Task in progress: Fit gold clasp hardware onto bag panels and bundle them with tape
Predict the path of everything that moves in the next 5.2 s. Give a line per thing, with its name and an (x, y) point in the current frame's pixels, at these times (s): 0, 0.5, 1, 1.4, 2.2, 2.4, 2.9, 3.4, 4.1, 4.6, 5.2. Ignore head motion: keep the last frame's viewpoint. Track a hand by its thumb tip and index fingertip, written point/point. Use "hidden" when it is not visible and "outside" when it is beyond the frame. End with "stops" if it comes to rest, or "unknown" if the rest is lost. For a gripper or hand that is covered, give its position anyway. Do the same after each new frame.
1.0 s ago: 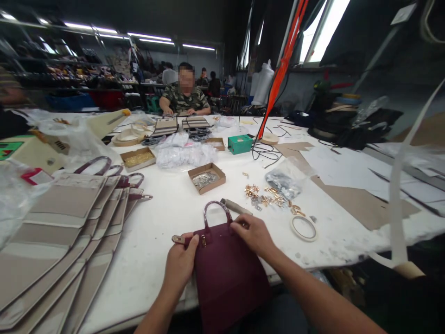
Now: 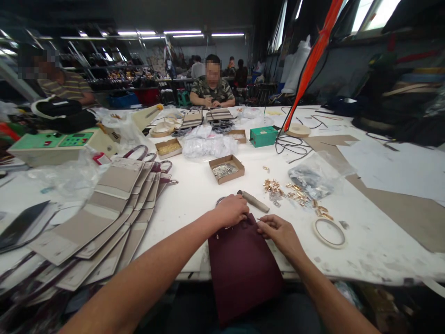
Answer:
burgundy bag panel with handles and beige lining: (243, 264) (241, 264) (244, 263) (245, 266) (247, 269) (248, 268) (247, 268) (245, 267) (241, 253) (236, 265) (236, 265)
small gold clasp piece: (258, 222) (238, 227) (253, 217) (255, 223) (257, 226) (258, 226) (255, 228) (252, 226) hidden hidden (223, 250)
left hand: (246, 217)/(247, 219) (259, 212)/(259, 217) (243, 228)/(240, 216) (247, 235)/(242, 221) (249, 230)/(245, 224) (249, 229)/(246, 225) (247, 229)/(245, 227) (247, 225)/(242, 225) (228, 255)/(227, 257) (223, 249)/(223, 250) (222, 256)/(225, 251)
right hand: (259, 221)/(260, 223) (241, 231)/(238, 231) (253, 217)/(255, 218) (258, 228)/(255, 222) (260, 232)/(257, 228) (260, 232)/(258, 228) (259, 233)/(255, 233) (254, 227)/(253, 218) (265, 188)/(267, 190) (261, 201)/(262, 203) (222, 256)/(224, 260)

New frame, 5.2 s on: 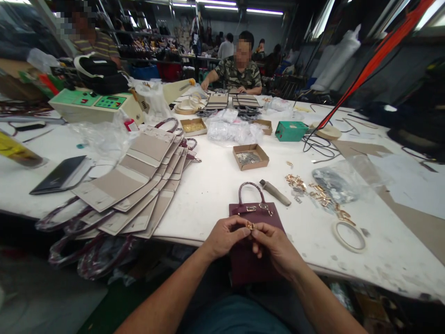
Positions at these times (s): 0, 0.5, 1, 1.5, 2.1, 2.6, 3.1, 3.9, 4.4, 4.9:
small gold clasp piece: (250, 226) (252, 228) (251, 229) (251, 229) (248, 225) (242, 214) (257, 214) (262, 210) stops
left hand: (250, 231)/(250, 228) (255, 234)/(252, 229) (256, 235)/(252, 228) (253, 234)/(253, 226) (250, 230)/(250, 223) (238, 225)/(235, 206) (251, 216)/(247, 208) (241, 202)/(259, 209) stops
right hand: (252, 231)/(250, 235) (257, 229)/(256, 232) (255, 233)/(257, 235) (256, 228)/(254, 232) (252, 227)/(248, 226) (245, 212)/(249, 217) (263, 215)/(262, 221) (264, 211)/(259, 209) stops

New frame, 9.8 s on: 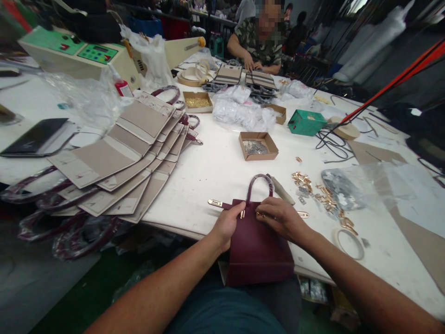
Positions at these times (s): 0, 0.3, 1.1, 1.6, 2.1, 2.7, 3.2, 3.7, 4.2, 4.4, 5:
burgundy bag panel with handles and beige lining: (259, 244) (261, 242) (259, 247) (269, 258) (268, 243) (263, 233) (263, 230) (263, 230) (263, 230) (262, 230) (260, 239)
small gold clasp piece: (259, 214) (257, 210) (263, 215) (273, 230) (268, 214) (262, 202) stops
left hand: (247, 204)/(253, 205) (246, 202)/(251, 203) (250, 209)/(253, 206) (254, 220)/(262, 215) (254, 204)/(265, 209) (247, 194)/(254, 199) (245, 195)/(254, 200) (246, 196)/(253, 199) stops
right hand: (257, 216)/(256, 216) (258, 213)/(255, 211) (266, 214)/(269, 191) (277, 231)/(275, 219) (270, 217)/(270, 198) (266, 203)/(266, 198) (267, 203)/(264, 200) (264, 204)/(260, 205) (265, 202)/(261, 204) (264, 203)/(261, 203) (265, 207)/(260, 204)

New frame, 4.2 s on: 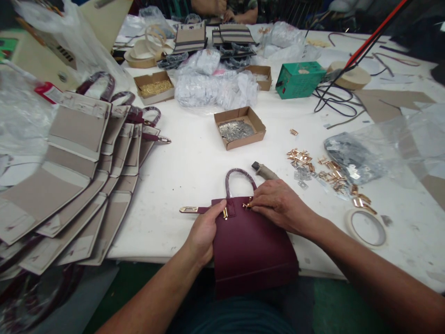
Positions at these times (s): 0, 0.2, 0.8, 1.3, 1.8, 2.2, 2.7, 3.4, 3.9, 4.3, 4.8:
burgundy bag panel with handles and beige lining: (254, 245) (253, 244) (252, 260) (252, 260) (252, 261) (251, 262) (249, 259) (249, 254) (250, 258) (249, 262) (244, 269)
small gold clasp piece: (248, 205) (247, 205) (246, 210) (248, 211) (248, 213) (247, 213) (247, 214) (246, 213) (244, 213) (244, 214) (244, 221)
left hand: (228, 204)/(238, 205) (229, 204)/(237, 203) (227, 209)/(235, 206) (228, 209)/(237, 205) (228, 210)/(238, 206) (228, 210)/(236, 208) (227, 210)/(236, 210) (228, 209)/(235, 207) (228, 210)/(235, 208) (227, 212)/(234, 211) (227, 214)/(234, 214)
right hand: (253, 207)/(249, 209) (253, 207)/(249, 207) (253, 214)/(247, 211) (254, 216)/(245, 215) (254, 222)/(244, 217) (248, 218)/(247, 218) (249, 215)/(245, 208) (250, 217)/(243, 214) (249, 220)/(242, 215) (251, 225)/(241, 216) (248, 239)/(238, 224)

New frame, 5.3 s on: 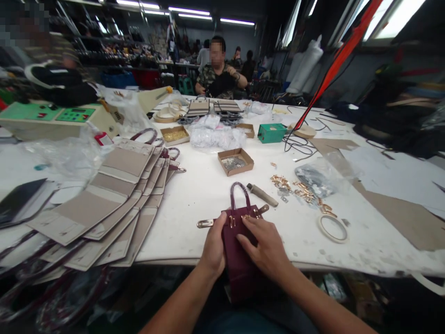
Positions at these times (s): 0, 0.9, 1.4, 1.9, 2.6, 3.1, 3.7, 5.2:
burgundy bag panel with handles and beige lining: (247, 253) outside outside (301, 280) (304, 283) (308, 288) (304, 283) (313, 294)
left hand: (225, 210)/(237, 210) (333, 315)/(302, 250) outside (250, 273)/(254, 267) (257, 277)/(258, 273) (253, 277)/(254, 271) (251, 274)/(252, 268) (247, 317)/(239, 283)
right hand: (242, 234)/(241, 219) outside/(389, 325) (312, 311)/(303, 307) (261, 253)/(257, 254) (258, 248)/(254, 246) (253, 247)/(248, 231) (258, 265)/(255, 263) (255, 268)/(252, 261)

